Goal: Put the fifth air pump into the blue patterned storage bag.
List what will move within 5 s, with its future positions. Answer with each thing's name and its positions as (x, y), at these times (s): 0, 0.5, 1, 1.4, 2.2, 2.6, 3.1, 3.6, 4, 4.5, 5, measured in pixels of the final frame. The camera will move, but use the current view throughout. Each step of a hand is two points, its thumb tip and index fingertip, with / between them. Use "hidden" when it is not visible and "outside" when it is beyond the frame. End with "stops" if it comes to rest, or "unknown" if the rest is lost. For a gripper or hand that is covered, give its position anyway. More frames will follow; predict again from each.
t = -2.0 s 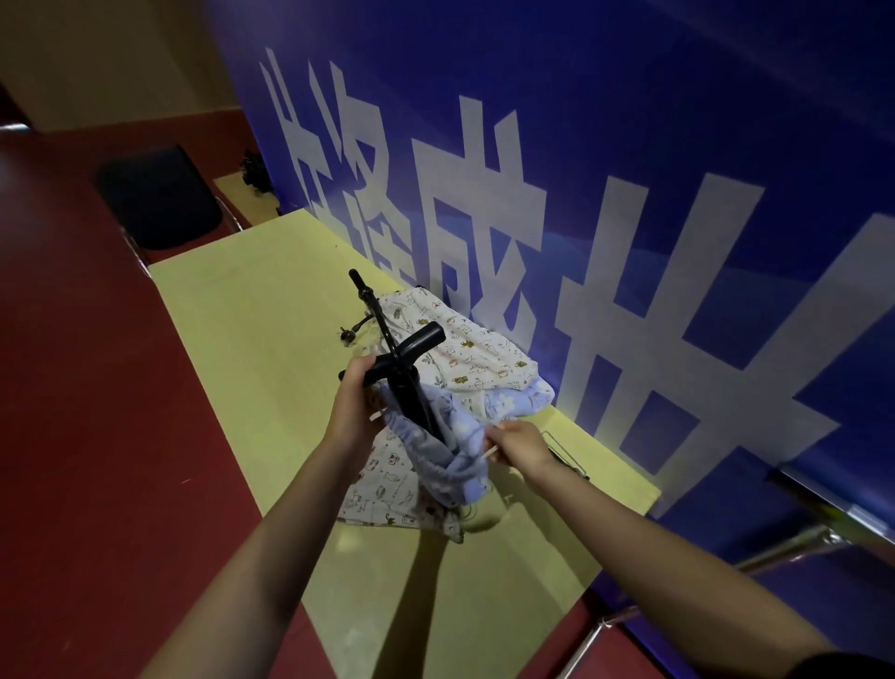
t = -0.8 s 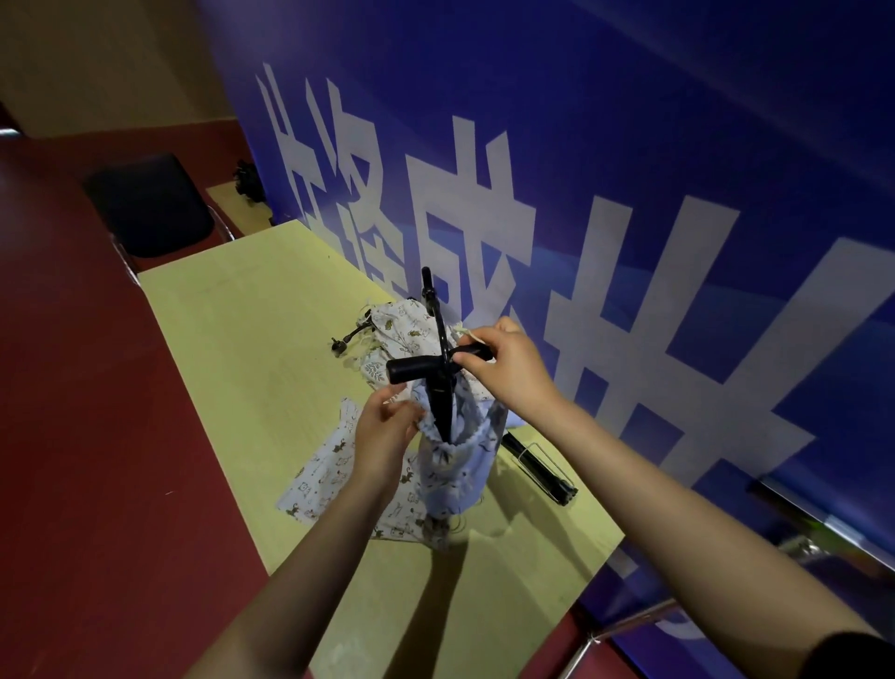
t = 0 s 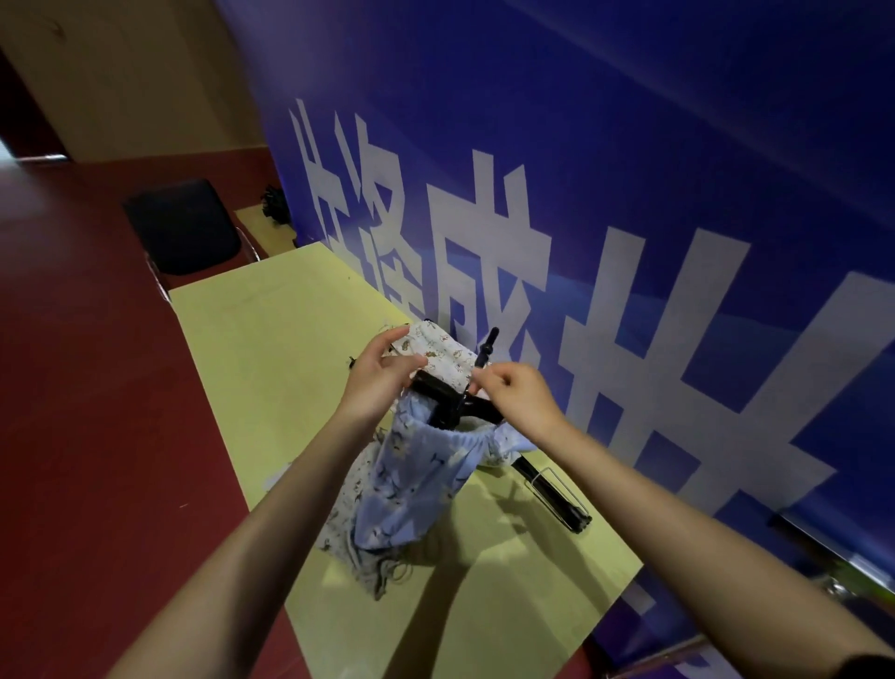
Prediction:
black air pump: (450, 406) (459, 375) (476, 384) (444, 354) (370, 373) (337, 361) (334, 368) (373, 382) (398, 418) (426, 325) (444, 312)
blue floral drawstring bag: (415, 476) (466, 447) (441, 447) (416, 455) (380, 465) (368, 469) (365, 470) (373, 467) (364, 501) (433, 416) (468, 422)
left hand: (425, 354)/(414, 326) (399, 354)/(407, 331) (417, 337)/(431, 315) (418, 346)/(423, 314) (324, 362)/(331, 335) (311, 370)/(320, 359) (294, 379)/(296, 360) (259, 362)/(255, 334) (312, 376)/(315, 360) (406, 360)/(431, 393) (441, 350)/(459, 351)
right hand: (475, 370)/(478, 396) (459, 288)/(447, 312) (454, 347)/(438, 307) (435, 398)/(437, 359) (365, 394)/(377, 386) (326, 397)/(348, 385) (332, 391)/(339, 390) (383, 393)/(392, 384) (411, 443)/(410, 416) (435, 347)/(436, 336) (443, 316)/(449, 292)

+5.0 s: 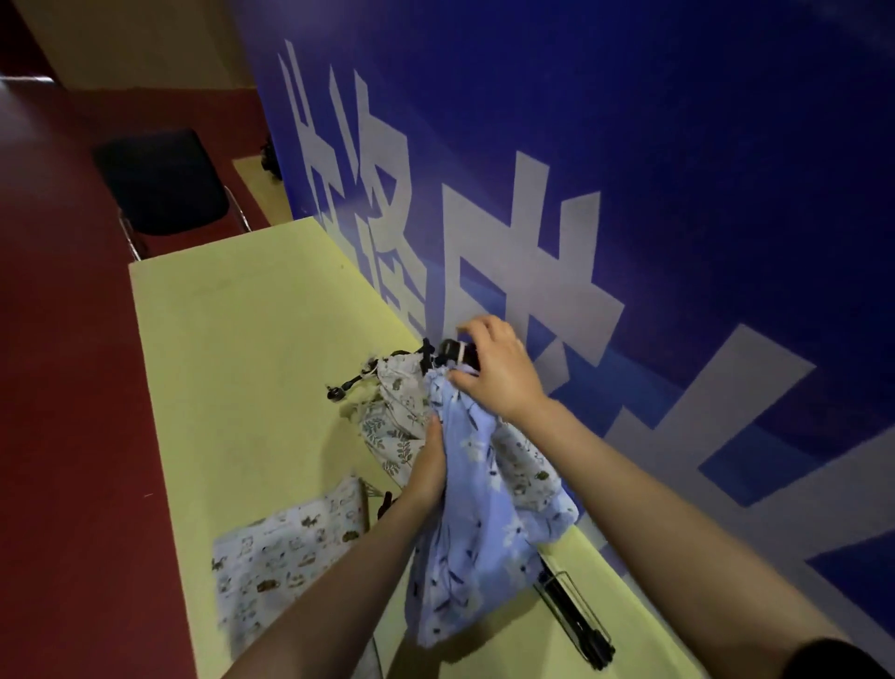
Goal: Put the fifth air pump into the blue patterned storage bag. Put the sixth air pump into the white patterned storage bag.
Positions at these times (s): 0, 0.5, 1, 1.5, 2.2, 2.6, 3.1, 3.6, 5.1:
black air pump: (453, 356) (439, 341) (453, 343) stops
blue floral drawstring bag: (471, 511) (473, 422) (477, 391) (506, 440) stops
white animal-print drawstring bag: (287, 567) (287, 567) (287, 567) (304, 588) outside outside (310, 668) (346, 658) outside
left hand: (445, 416)/(468, 416) (453, 402)/(468, 414) (354, 470)/(367, 468) outside/(330, 678) (363, 638)/(395, 647) (314, 598)/(374, 591) (265, 559)/(288, 561) (314, 586)/(339, 585) outside
right hand: (451, 372)/(463, 337) (473, 413)/(485, 413) (476, 430)/(482, 404) outside (402, 664)/(398, 671) (401, 592)/(386, 587) (411, 563)/(408, 547) (443, 527)/(437, 522) outside

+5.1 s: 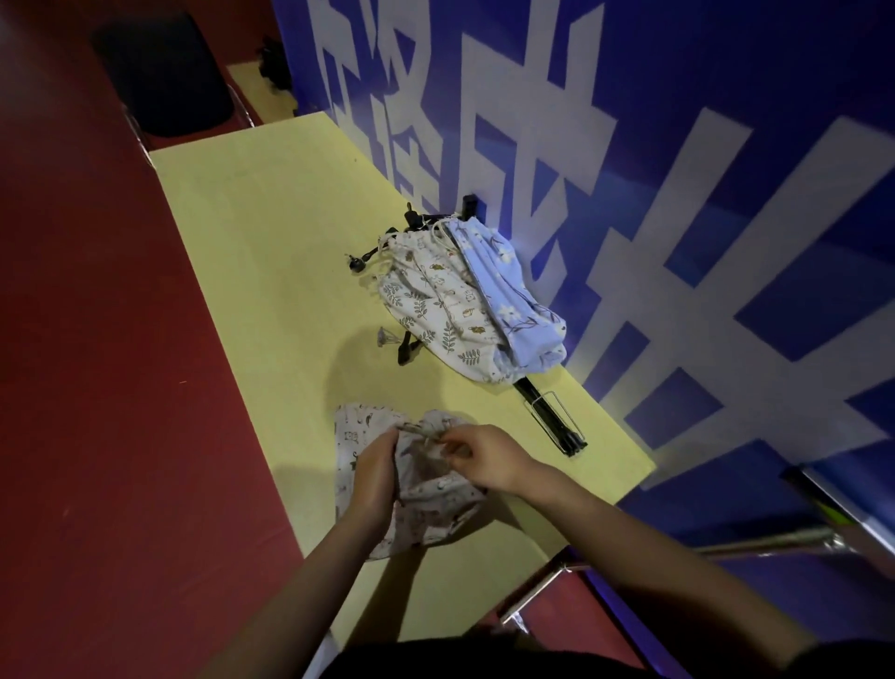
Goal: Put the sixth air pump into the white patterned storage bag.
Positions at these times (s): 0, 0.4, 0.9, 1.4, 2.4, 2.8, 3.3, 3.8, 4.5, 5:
black air pump: (466, 210) (466, 210) (466, 210) (466, 210) (463, 203) (444, 195) (442, 209) stops
blue floral drawstring bag: (509, 294) (509, 294) (509, 294) (509, 294) (476, 276) (489, 251) stops
black air pump: (536, 400) (536, 400) (536, 400) (536, 400) (536, 400) (536, 400) (472, 368) (465, 341) (480, 370) (535, 438)
white leaf-print drawstring bag: (427, 319) (427, 319) (427, 319) (427, 319) (402, 284) (400, 284) (417, 298) (439, 287) (442, 309) (399, 318)
white animal-print drawstring bag: (452, 284) (452, 284) (452, 284) (452, 284) (426, 239) (430, 234) (440, 245) (440, 220) (428, 207) (428, 207)
blue floral drawstring bag: hidden hidden hidden (509, 357) (516, 347) (504, 322) stops
left hand: (396, 434)/(425, 436) (392, 477)/(409, 479) (420, 452)/(435, 462) (470, 332)/(456, 343) (461, 277)/(468, 299) (477, 273)/(426, 300) (433, 292)/(448, 302) (437, 255)/(447, 271) (415, 298)/(415, 306) (362, 356)/(370, 362)
right hand: (446, 457)/(438, 445) (448, 493)/(448, 483) (499, 460)/(499, 437) (548, 384)/(546, 393) (486, 304)/(492, 321) (529, 302)/(519, 307) (481, 385)/(485, 377) (486, 379)/(478, 374) (505, 412)/(505, 420) (416, 361)/(435, 311)

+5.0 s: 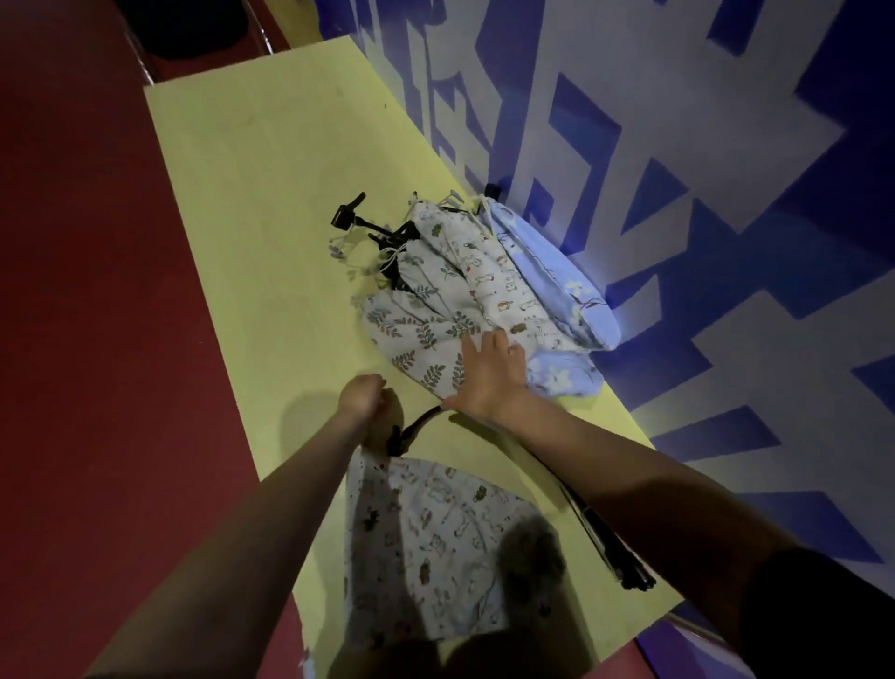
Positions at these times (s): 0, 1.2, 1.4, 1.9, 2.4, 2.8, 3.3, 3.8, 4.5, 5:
black air pump: (587, 521) (543, 389) (530, 384) (448, 401) (414, 441) (372, 420) (373, 423) (431, 439) (477, 473) (517, 490)
white leaf-print drawstring bag: (427, 336) (472, 306) (471, 303) (478, 289) (475, 302) (435, 324) (460, 396) stops
left hand: (380, 384)/(389, 394) (495, 336)/(516, 348) (480, 327)/(507, 347) (465, 351)/(461, 361) (406, 362)/(398, 380) (351, 326)/(355, 352) (294, 332)/(323, 354) (337, 354)/(357, 372) (425, 386)/(452, 409) (506, 433)/(520, 442)
right hand: (444, 401)/(471, 334) (490, 299)/(525, 301) (496, 282)/(525, 297) (530, 254)/(550, 277) (539, 293)/(550, 299) (437, 367)/(436, 337) (468, 373)/(469, 397) (641, 474)/(637, 483) (694, 563)/(676, 575) (688, 546)/(669, 560)

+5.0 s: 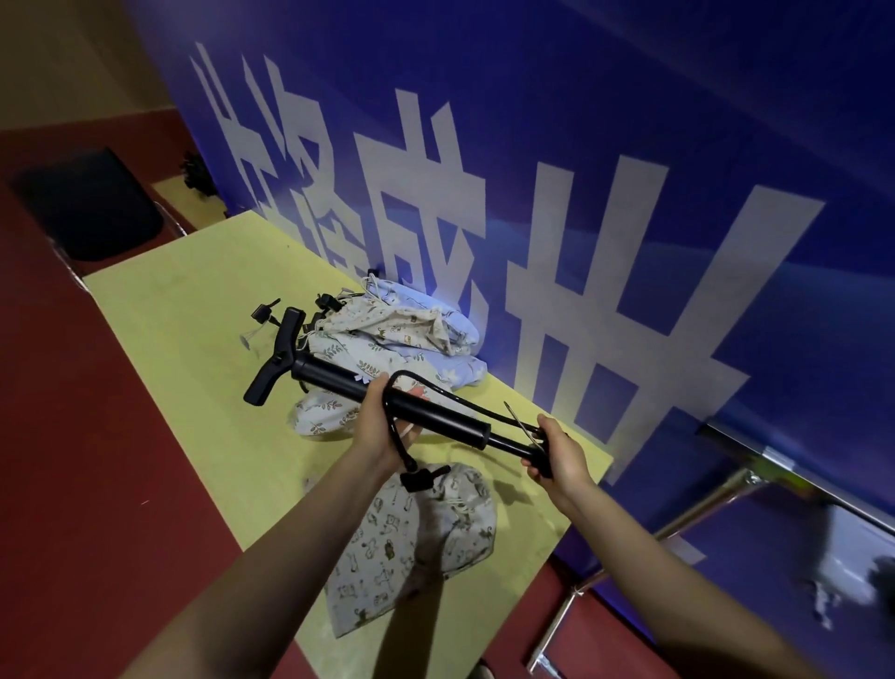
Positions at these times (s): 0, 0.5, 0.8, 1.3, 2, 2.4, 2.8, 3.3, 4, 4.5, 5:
black air pump: (413, 410) (399, 408) (399, 410) (424, 437) (392, 452) (385, 436) (398, 466) (407, 497) (378, 495) (376, 435) (378, 421)
left hand: (394, 375)/(409, 385) (409, 384)/(422, 399) (407, 370)/(408, 391) (400, 392)/(444, 412) (382, 405)/(390, 417) (403, 385)/(398, 376) (425, 386)/(430, 410) (444, 409)/(465, 437) (426, 421)/(440, 452) (351, 354)/(372, 380) (365, 363)/(353, 369)
right hand: (536, 420)/(532, 437) (493, 417)/(481, 460) (463, 422)/(459, 411) (438, 379)/(438, 405) (500, 334)/(502, 369) (446, 310)/(430, 323) (437, 317)/(433, 317) (456, 354)/(473, 386) (451, 383)/(460, 401) (425, 427)/(420, 444) (435, 457)/(428, 482)

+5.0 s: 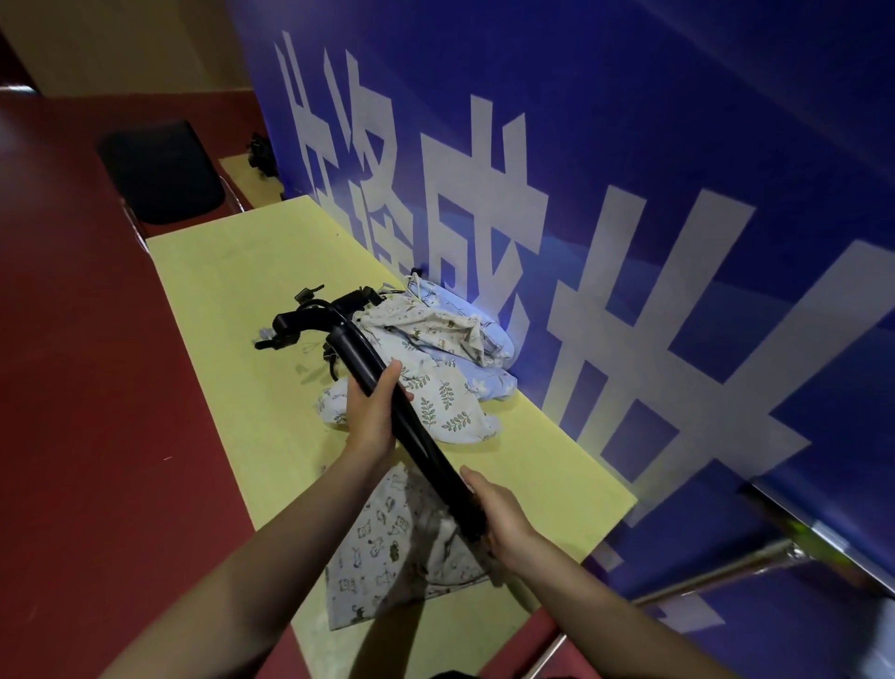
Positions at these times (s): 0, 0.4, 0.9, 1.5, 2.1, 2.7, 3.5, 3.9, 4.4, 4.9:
black air pump: (406, 424) (429, 446) (504, 464) (562, 453) (499, 396) (449, 424) (402, 427) (395, 408) (377, 408) (405, 399)
white animal-print drawstring bag: (401, 546) (401, 546) (401, 546) (431, 520) (430, 544) (437, 524) (439, 552) (423, 518) (379, 524) (314, 524)
left hand: (402, 364)/(389, 368) (409, 383)/(426, 393) (414, 457)/(425, 472) (459, 492)/(455, 518) (415, 446)/(445, 459) (417, 415)/(434, 421) (384, 404)/(397, 404) (378, 382)/(375, 374) (380, 397)/(377, 380) (355, 394)/(380, 376)
right hand: (457, 470)/(446, 494) (423, 480)/(431, 493) (489, 464)/(496, 489) (549, 456)/(547, 475) (471, 414)/(465, 423) (443, 456)/(444, 445) (427, 432)/(416, 444) (448, 485)/(452, 459) (427, 527)/(452, 529) (410, 441)/(434, 452)

